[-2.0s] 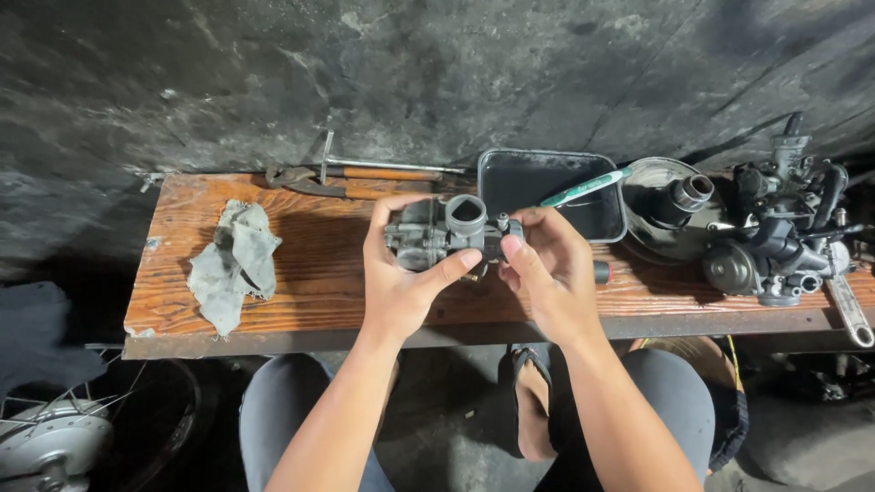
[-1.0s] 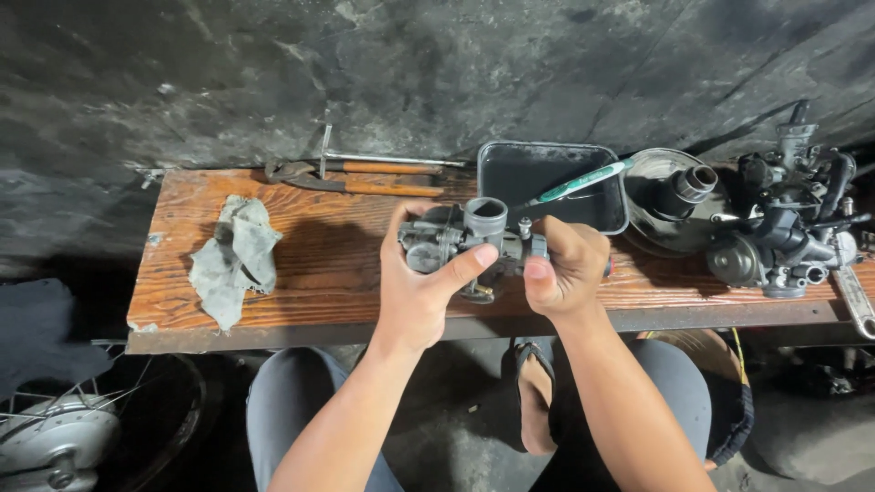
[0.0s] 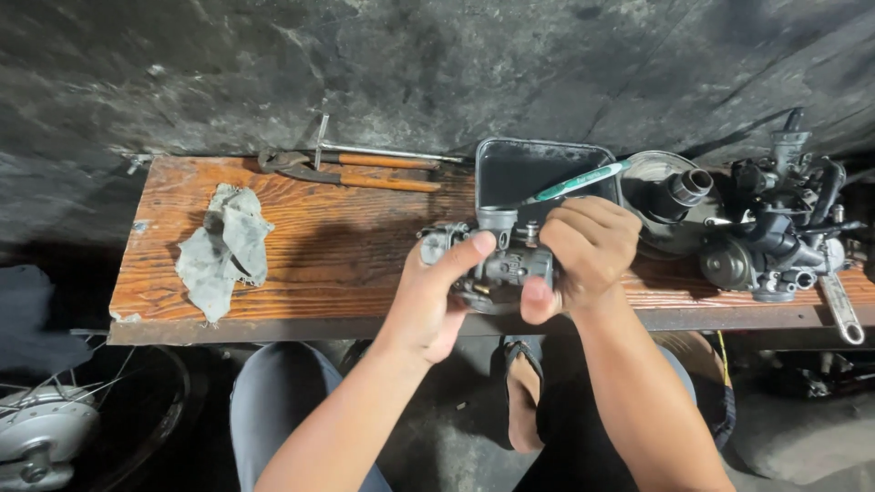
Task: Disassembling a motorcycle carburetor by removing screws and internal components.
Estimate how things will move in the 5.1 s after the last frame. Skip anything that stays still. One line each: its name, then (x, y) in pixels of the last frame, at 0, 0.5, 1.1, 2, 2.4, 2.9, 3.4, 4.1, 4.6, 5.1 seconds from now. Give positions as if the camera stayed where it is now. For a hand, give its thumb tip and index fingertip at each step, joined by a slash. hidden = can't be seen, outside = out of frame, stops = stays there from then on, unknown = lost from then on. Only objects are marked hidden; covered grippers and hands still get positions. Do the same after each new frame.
grey metal carburetor body: (479, 260) (462, 241) (466, 269) (478, 248) (469, 244) (452, 224) (425, 210) (391, 197) (403, 201) (384, 195)
round carburetor top cap: (541, 267) (541, 244) (540, 239) (548, 253) (538, 231) (553, 215) (536, 196) (519, 182) stops
long coil spring: hidden hidden hidden hidden hidden (523, 212) (499, 197) (465, 172) (482, 185) (524, 155)
left hand: (500, 236)/(483, 236) (505, 256)/(448, 218) (521, 293)/(435, 228) (507, 227)/(471, 219) (524, 265)/(450, 219) (459, 196)/(441, 204) (414, 186)/(410, 191) (374, 174)/(388, 181) (394, 176)/(391, 174) (371, 174)/(364, 177)
right hand: (520, 301)/(551, 256) (539, 241)/(534, 241) (550, 228)/(522, 251) (543, 280)/(553, 247) (553, 213)/(523, 229) (552, 212)/(542, 229) (553, 163)/(518, 167) (496, 192)/(522, 168) (518, 187)/(510, 157) (576, 156)/(583, 154)

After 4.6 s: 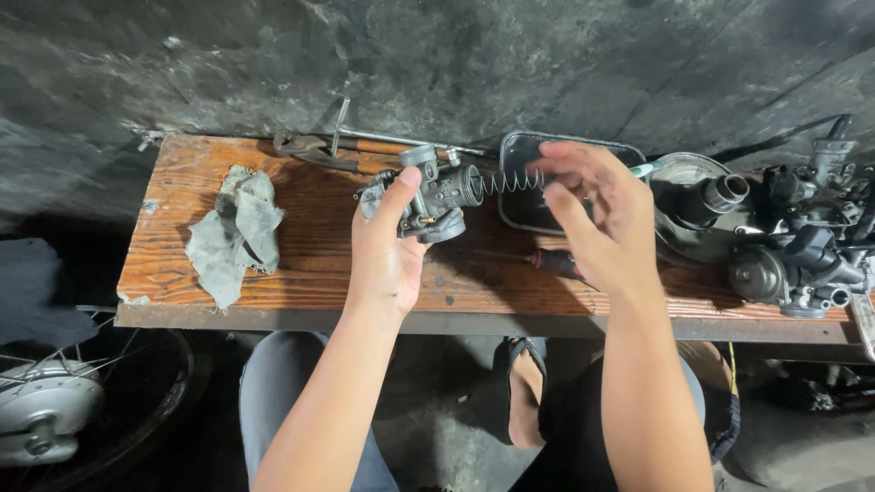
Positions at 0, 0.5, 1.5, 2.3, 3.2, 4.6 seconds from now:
grey metal carburetor body: (425, 194) (404, 187) (428, 200) (430, 205) (419, 191) (414, 186)
long coil spring: (511, 182) (556, 152) (501, 156) stops
left hand: (418, 168)/(412, 165) (393, 164)/(384, 167) (409, 181)/(420, 161) (455, 202)/(406, 178) (439, 200)/(378, 134) (437, 206)/(364, 130)
right hand: (547, 186)/(541, 154) (610, 156)/(618, 154) (494, 233)/(489, 199) (470, 228)/(460, 228) (478, 215)/(471, 219) (476, 231)/(482, 221)

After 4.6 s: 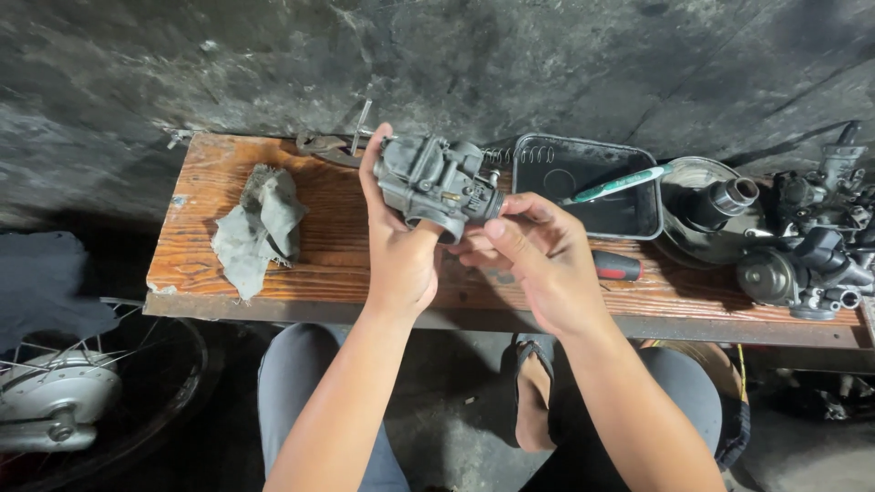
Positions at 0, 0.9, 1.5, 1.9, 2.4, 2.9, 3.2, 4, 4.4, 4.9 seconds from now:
grey metal carburetor body: (433, 183) (440, 164) (483, 153) (486, 161) (469, 160) (474, 159) (501, 165) (488, 153) (471, 148) (374, 124)
left hand: (454, 203)/(387, 130) (457, 204)/(379, 132) (475, 209)/(473, 202) (512, 224)/(498, 199) (498, 216)/(480, 177) (494, 214)/(482, 199) (501, 229)/(493, 224) (492, 214)/(492, 189) (465, 209)/(467, 180) (386, 187)/(382, 179)
right hand: (493, 227)/(498, 217) (501, 212)/(500, 210) (539, 202)/(540, 213) (520, 218)/(538, 215) (509, 218)/(518, 208) (529, 212)/(543, 211) (543, 204)/(528, 180) (534, 204)/(538, 191) (498, 222)/(484, 210) (507, 219)/(511, 191)

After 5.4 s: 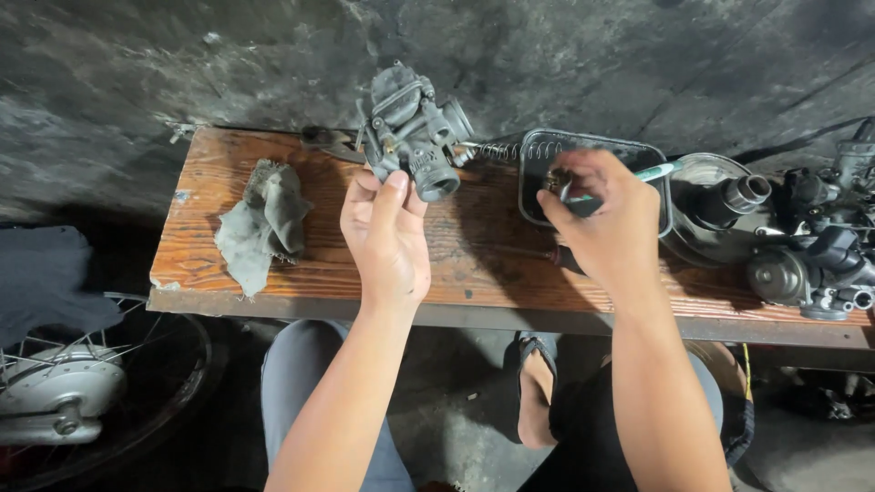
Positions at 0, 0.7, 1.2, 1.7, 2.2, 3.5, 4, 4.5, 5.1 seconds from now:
grey metal carburetor body: (410, 133) (453, 153) (456, 162) (474, 173) (458, 170) (448, 203) (471, 228) (470, 230) (451, 232)
cylindrical metal throttle slide: (559, 182) (537, 192) (536, 183) stops
red and black screwdriver: (561, 256) (561, 256) (567, 258) (566, 256) (566, 257) (664, 225) (632, 219) (624, 222) (592, 235)
left hand: (399, 179)/(385, 198) (438, 181)/(402, 147) (419, 177)/(442, 161) (435, 179)/(483, 174) (466, 200)/(424, 125) (454, 211)/(444, 159) (472, 222)/(472, 181) (474, 224)/(471, 183) (462, 223)/(452, 187)
right hand: (546, 196)/(562, 163) (545, 192)/(554, 178) (593, 268)/(594, 258) (600, 276)/(594, 254) (593, 275)/(591, 245) (763, 185)/(753, 175) (720, 184)/(712, 182) (706, 188)/(706, 186) (669, 227)/(664, 214)

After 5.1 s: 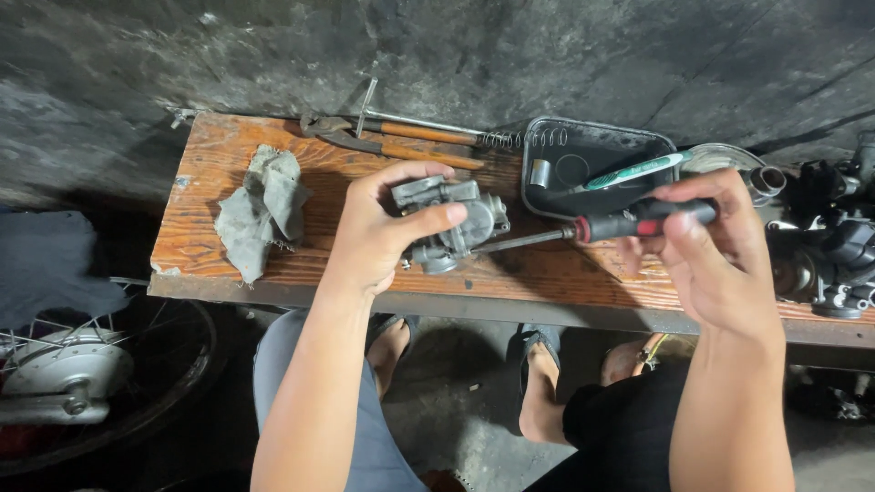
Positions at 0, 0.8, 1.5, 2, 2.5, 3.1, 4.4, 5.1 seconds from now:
grey metal carburetor body: (450, 221) (461, 204) (464, 199) (461, 202) (459, 202) (455, 199) stops
red and black screwdriver: (596, 227) (614, 209) (607, 220) (606, 223) (604, 226) (599, 224) stops
left hand: (461, 212)/(453, 175) (481, 199)/(450, 186) (480, 192)/(439, 157) (482, 191)/(439, 160) (481, 191)/(440, 161) (474, 187)/(433, 159) stops
right hand: (676, 219)/(671, 206) (684, 222)/(710, 167) (684, 201)/(677, 156) (679, 216)/(678, 163) (697, 187)/(673, 179) (646, 239)/(682, 179) (674, 201)/(666, 188) (684, 190)/(666, 175)

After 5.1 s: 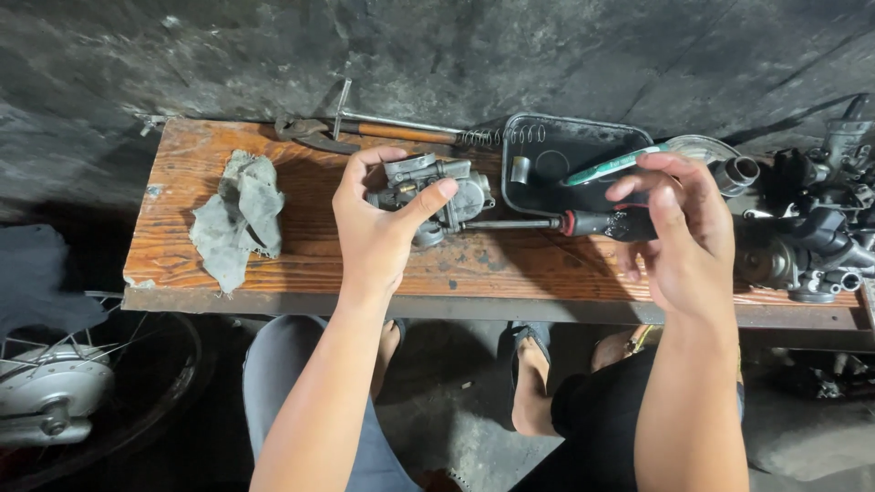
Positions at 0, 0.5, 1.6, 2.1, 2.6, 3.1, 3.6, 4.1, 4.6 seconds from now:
grey metal carburetor body: (432, 197) (429, 194) (444, 184) (442, 189) (438, 192) (436, 191) (432, 191) stops
red and black screwdriver: (576, 223) (575, 209) (590, 193) (590, 204) (584, 212) (582, 220) (577, 216) stops
left hand: (449, 185)/(406, 157) (445, 178)/(401, 153) (457, 169)/(398, 140) (456, 180)/(409, 148) (447, 177)/(408, 147) (444, 178)/(408, 148) (442, 177)/(403, 150) (440, 176)/(403, 149) (434, 171)/(397, 148)
right hand: (660, 184)/(643, 169) (623, 217)/(654, 162) (652, 207)/(677, 133) (683, 178)/(673, 149) (645, 216)/(660, 154) (649, 204)/(663, 148) (657, 209)/(661, 143) (626, 224)/(650, 158) (613, 230)/(638, 168)

